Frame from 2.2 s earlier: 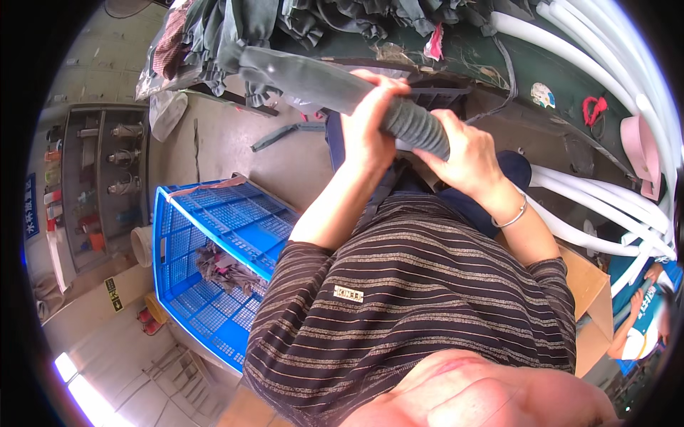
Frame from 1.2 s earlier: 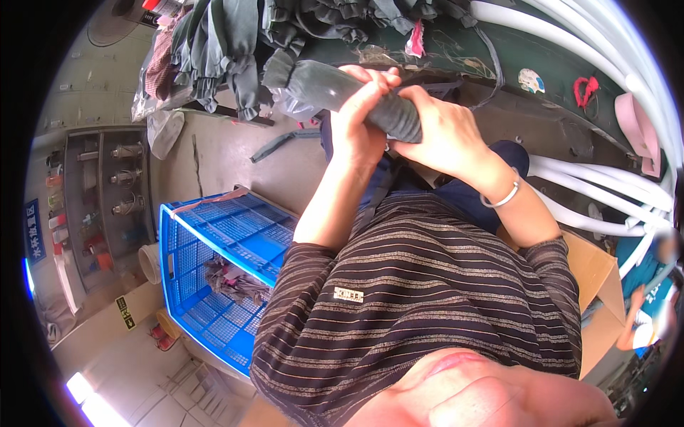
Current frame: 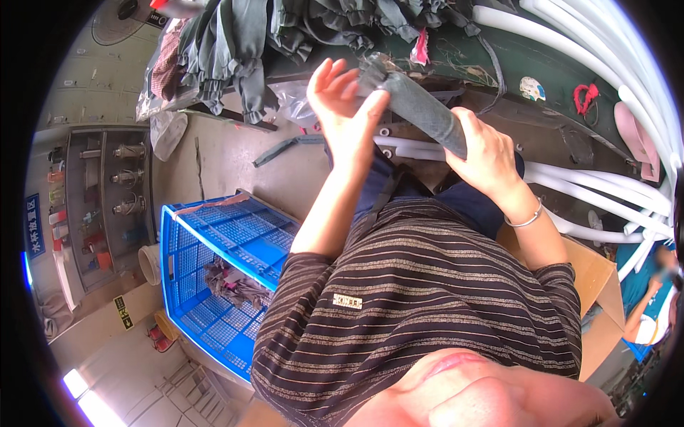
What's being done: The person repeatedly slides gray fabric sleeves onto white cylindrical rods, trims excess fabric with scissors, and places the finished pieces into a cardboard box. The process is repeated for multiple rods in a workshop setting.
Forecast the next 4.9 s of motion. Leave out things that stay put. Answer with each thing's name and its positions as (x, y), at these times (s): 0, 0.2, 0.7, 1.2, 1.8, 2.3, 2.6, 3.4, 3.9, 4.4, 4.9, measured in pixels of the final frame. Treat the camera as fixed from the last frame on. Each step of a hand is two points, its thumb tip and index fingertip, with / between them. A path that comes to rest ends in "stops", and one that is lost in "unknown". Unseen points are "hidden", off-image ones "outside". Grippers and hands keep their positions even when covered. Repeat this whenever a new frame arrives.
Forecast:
gray fabric sleeve: (422, 109) (414, 107) (419, 125) (417, 128) (398, 124) (397, 125) (394, 136) (397, 135) (461, 157) (474, 162) (479, 164)
white foam rod: (449, 133) (441, 129) (555, 202) (551, 203) (540, 185) (541, 179) (543, 167) (541, 161) (535, 191) (545, 193) (543, 199)
left hand: (387, 91)/(326, 63) (369, 92)/(352, 76) (359, 117)/(355, 121) (347, 114)/(348, 110) (323, 118)/(322, 112) (334, 129)/(332, 115) (320, 126)/(348, 117) (326, 147)/(338, 131) (375, 150)/(375, 134) (380, 156)/(367, 154) (379, 155)/(372, 157)
right hand: (452, 145)/(456, 114) (446, 148)/(453, 115) (434, 151)/(441, 116) (436, 150)/(442, 122) (422, 138)/(426, 115) (422, 135)/(423, 116) (415, 138)/(418, 126) (426, 138)/(425, 125) (384, 161)/(385, 135) (401, 166)/(402, 148) (396, 172)/(399, 150)

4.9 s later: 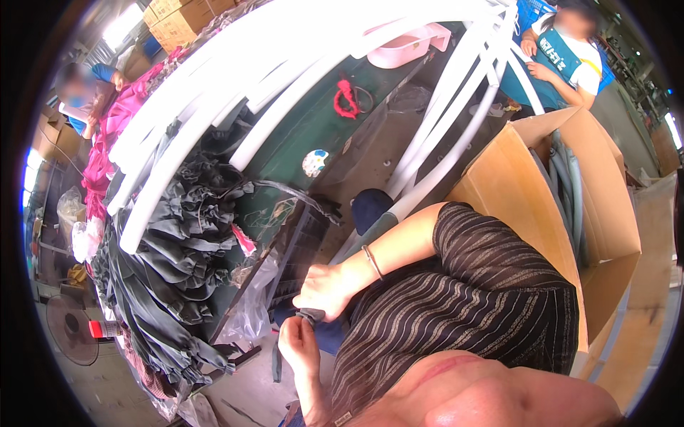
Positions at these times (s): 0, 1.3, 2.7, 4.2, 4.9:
gray fabric sleeve: (358, 244) (370, 215) (395, 203) (269, 284) (276, 230)
white foam rod: (417, 195) (427, 136) (438, 148) (363, 162) (344, 184)
bunch of gray fabric sleeves: hidden hidden hidden (196, 231) (207, 177)
left hand: (304, 321)/(303, 326) (313, 313)/(312, 321) (315, 307)/(316, 321) (239, 320)/(239, 329) (226, 258)/(226, 267)
right hand: (326, 314)/(312, 302) (316, 306)/(311, 295) (364, 283)/(346, 267) (173, 217)/(156, 205) (227, 125)/(227, 118)

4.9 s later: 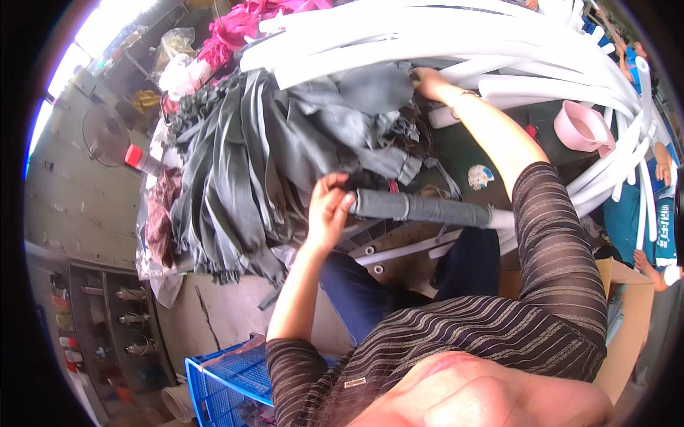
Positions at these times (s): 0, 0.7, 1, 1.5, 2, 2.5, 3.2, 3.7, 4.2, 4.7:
gray fabric sleeve: (419, 208) (424, 216) (423, 209) (417, 191) (383, 185) (377, 176) (421, 234) (422, 167) hidden hidden
white foam rod: (502, 219) (507, 216) (517, 222) (585, 230) (504, 211) (497, 210) (513, 244) (542, 222) (588, 195) (588, 195)
bunch of gray fabric sleeves: (358, 107) (370, 113) (374, 133) (376, 117) (380, 134) (398, 150) (382, 143) (407, 120) (492, 161) (423, 165)
left hand: (353, 196)/(343, 202) (352, 206)/(346, 212) (350, 196)/(347, 200) (341, 175)/(334, 177) (298, 152)/(302, 149) (299, 152)/(298, 146) (356, 210)/(344, 216) (350, 127)/(345, 127) (298, 132)/(294, 121) (293, 138)/(288, 126)
right hand: (411, 81)/(412, 74) (392, 63)/(391, 55) (411, 88)/(403, 78) (327, 133)/(332, 110) (361, 156)/(355, 137) (438, 144)/(429, 110) (423, 90)/(421, 65) (412, 137)/(421, 130) (504, 197)/(507, 184) (447, 205)/(430, 123)

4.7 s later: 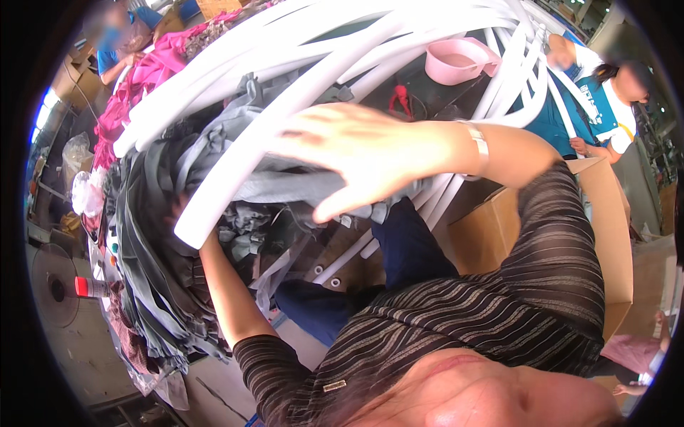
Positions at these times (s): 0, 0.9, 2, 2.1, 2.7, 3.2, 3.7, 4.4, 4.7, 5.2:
gray fabric sleeve: hidden hidden hidden hidden hidden hidden hidden (282, 208) (287, 238) (340, 229)
white foam rod: (502, 121) hidden hidden hidden hidden hidden hidden (503, 187) (561, 188) (503, 229)
bunch of gray fabric sleeves: (283, 181) (274, 157) (274, 152) (263, 157) (326, 170) (330, 174) (398, 135) (573, 153) (568, 142) (563, 149)
left hand: (198, 198)/(190, 188) (215, 167)/(212, 171) (202, 171)/(201, 165) (206, 171)/(202, 162) (199, 185)/(187, 167) (199, 183)/(184, 165) (188, 178)/(182, 169) (163, 200)/(165, 192) (139, 236)/(142, 219) (221, 212)/(224, 219)
right hand: (326, 207)/(273, 140) (271, 140)/(271, 133) (373, 154)/(332, 129) (340, 128)/(272, 106) (354, 186)/(353, 172) (402, 174)/(387, 131) (407, 143)/(401, 116) (606, 117)/(608, 116) (604, 117)/(609, 121) (586, 114)/(598, 121)

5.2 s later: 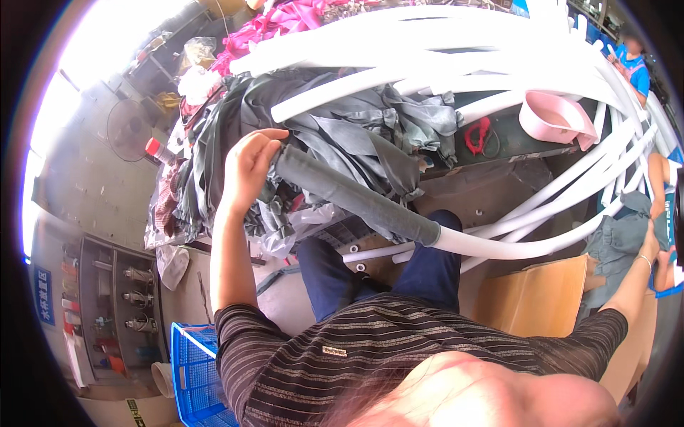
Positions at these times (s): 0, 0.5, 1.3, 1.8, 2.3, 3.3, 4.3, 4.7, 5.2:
gray fabric sleeve: (355, 197) (347, 218) (345, 215) (333, 230) (348, 240) (352, 241) (387, 191) (363, 213) (351, 223)
white foam rod: (470, 247) (544, 255) (405, 242) (526, 246) (419, 252) (430, 260) (470, 244) (453, 245) (543, 228)
bunch of gray fabric sleeves: (618, 246) (611, 233) stops
left hand: (274, 141)/(274, 148) (335, 191)/(327, 191) (321, 225)/(319, 219) (327, 234)/(320, 229) (321, 234)/(318, 246) (333, 241)/(330, 233) (266, 214)/(266, 226) (341, 218)/(330, 204) (337, 239)/(323, 235)
right hand: (653, 217)/(661, 229) (346, 241)/(340, 160) (349, 232)/(352, 213) (327, 248)/(331, 220) (360, 259)/(358, 238) (365, 256)/(360, 233) (389, 210)/(386, 188) (371, 233)/(368, 207) (356, 243)/(353, 218)

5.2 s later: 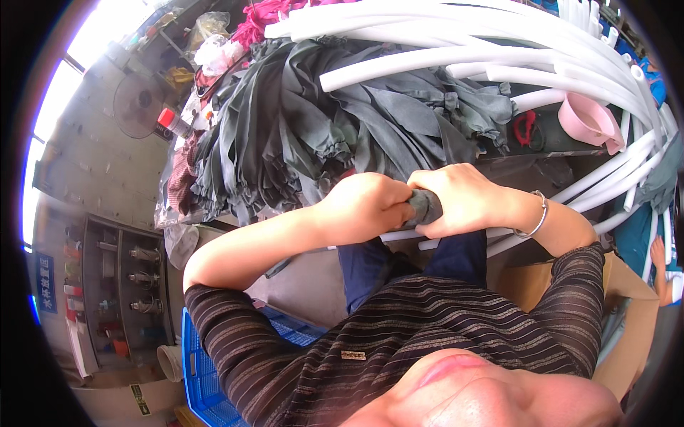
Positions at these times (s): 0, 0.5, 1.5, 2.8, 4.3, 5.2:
gray fabric sleeve: (424, 206) (449, 221) (416, 185) (418, 169) (386, 236) (421, 206)
white foam rod: (604, 225) (507, 210) (452, 183) (464, 164) (470, 207) (454, 204)
left hand: (410, 223)/(392, 218) (382, 234)/(353, 260) (378, 210)/(372, 186) (210, 200)/(207, 187) (361, 271)/(364, 236) (434, 224)/(434, 203)
right hand: (428, 228)/(422, 201) (502, 230)/(492, 208) (450, 205)/(434, 157) (547, 154)/(549, 142) (499, 191)/(500, 183) (466, 196)/(472, 187)

